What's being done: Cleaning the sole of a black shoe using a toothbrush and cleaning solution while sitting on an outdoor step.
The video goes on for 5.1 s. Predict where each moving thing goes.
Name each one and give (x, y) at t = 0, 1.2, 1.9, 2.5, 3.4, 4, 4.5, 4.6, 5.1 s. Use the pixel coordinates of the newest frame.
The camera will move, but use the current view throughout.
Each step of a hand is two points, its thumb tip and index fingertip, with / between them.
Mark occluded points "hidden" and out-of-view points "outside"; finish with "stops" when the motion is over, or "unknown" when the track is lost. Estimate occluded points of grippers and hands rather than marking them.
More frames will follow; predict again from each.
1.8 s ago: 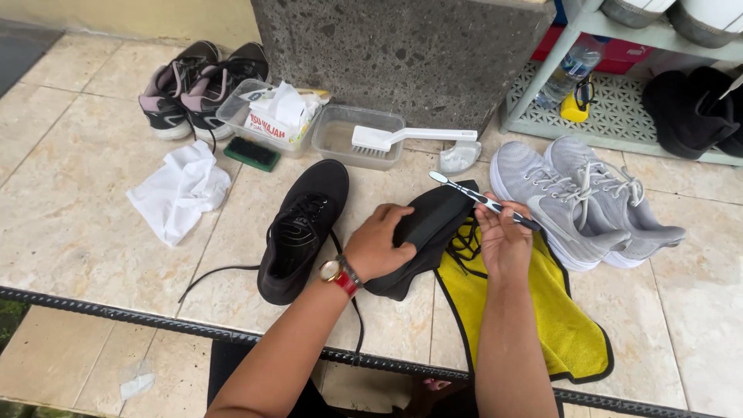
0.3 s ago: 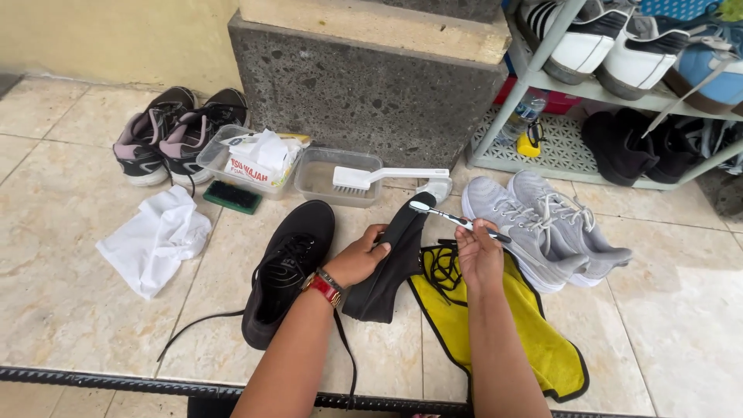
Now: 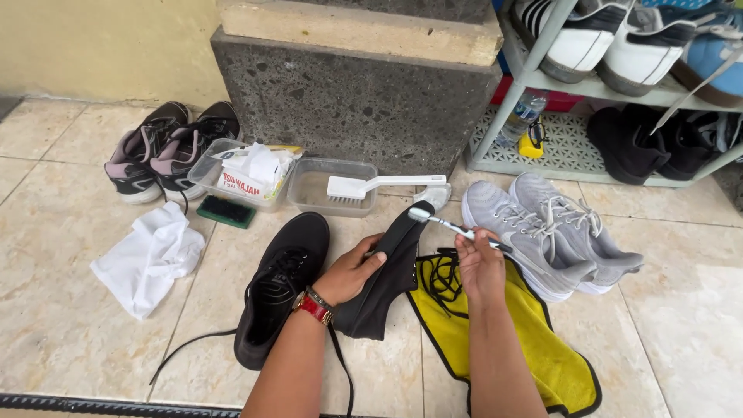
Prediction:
white and dark blue toothbrush: (460, 231) (461, 229) (470, 231) (478, 231) (469, 235) (489, 230) (485, 231) (479, 231) (467, 234)
left hand: (383, 252)/(386, 237) (382, 256)/(382, 236) (388, 260)/(386, 237) (396, 268)/(391, 242) (397, 271)/(395, 243) (396, 269)/(392, 242) stops
right hand: (481, 232)/(477, 234) (484, 234)/(478, 231) (494, 234)/(490, 236) (499, 235)/(497, 235) (491, 233)/(487, 236) (515, 233)/(505, 232) (507, 233)/(503, 239) (500, 232)/(496, 238) (490, 234)/(489, 239)

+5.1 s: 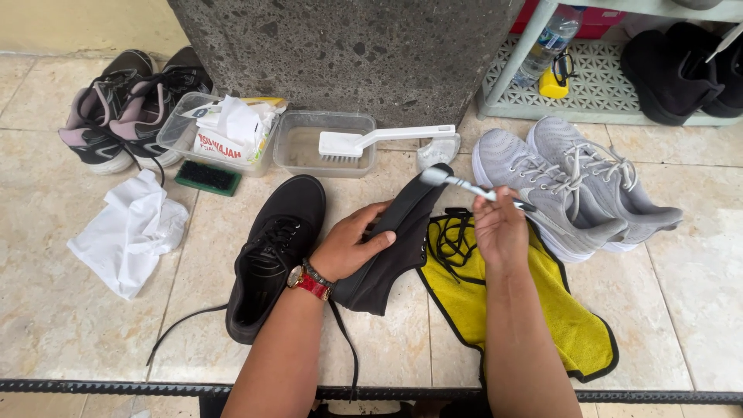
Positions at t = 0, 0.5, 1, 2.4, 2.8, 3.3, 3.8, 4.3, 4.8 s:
white and dark blue toothbrush: (479, 192) (472, 196) (455, 203) (465, 203) (451, 210) (472, 202) (470, 203) (445, 220) (449, 217)
left hand: (396, 234)/(392, 202) (394, 232)/(392, 203) (394, 231)/(391, 202) (394, 236)/(391, 206) (400, 242)/(393, 206) (401, 244)/(393, 206) (402, 244)/(395, 205) (400, 236)/(393, 203) (373, 218)/(390, 199)
right hand: (506, 191)/(504, 198) (496, 194)/(494, 199) (479, 197)/(475, 200) (490, 201)/(488, 198) (465, 210)/(470, 206) (486, 204)/(490, 200) (483, 206)/(487, 201) (455, 219)/(460, 214) (464, 214)/(466, 210)

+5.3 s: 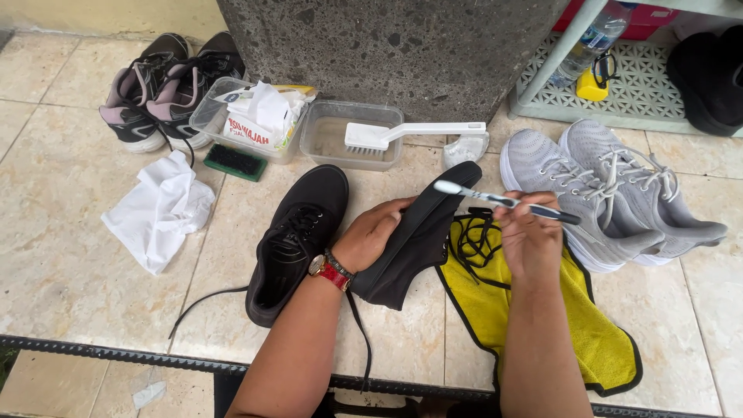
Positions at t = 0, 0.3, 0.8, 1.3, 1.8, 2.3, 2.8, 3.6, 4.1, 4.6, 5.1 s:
white and dark blue toothbrush: (507, 202) (465, 221) (477, 216) (490, 210) (471, 226) (478, 224) (492, 217) (491, 218) (516, 209) (517, 210) (500, 211)
left hand: (394, 213)/(414, 196) (397, 205)/(418, 196) (397, 204)/(418, 197) (402, 207)/(413, 190) (405, 217)/(402, 185) (406, 246)/(418, 206) (419, 264)/(422, 213) (419, 251)/(420, 205) (419, 250)/(421, 211) stops
right hand: (522, 205)/(525, 203) (472, 220)/(478, 217) (487, 218)/(490, 216) (500, 208)/(505, 208) (471, 223)/(479, 225) (483, 217)/(493, 218) (500, 214)/(511, 212) (498, 216)/(508, 216) (527, 208)/(538, 209) (525, 207)/(536, 207) (511, 209)/(522, 210)

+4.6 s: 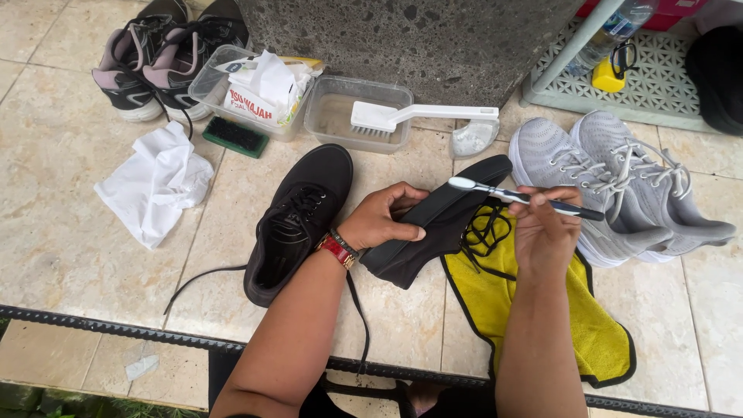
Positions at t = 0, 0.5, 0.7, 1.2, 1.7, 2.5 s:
white and dark blue toothbrush: (526, 200) (509, 200) (481, 211) (506, 205) (509, 203) (515, 206)
right hand: (535, 197)/(546, 198) (521, 199)/(532, 200) (488, 209)/(500, 210) (522, 202)/(530, 203) (531, 200)/(536, 203) (520, 199)/(538, 199)

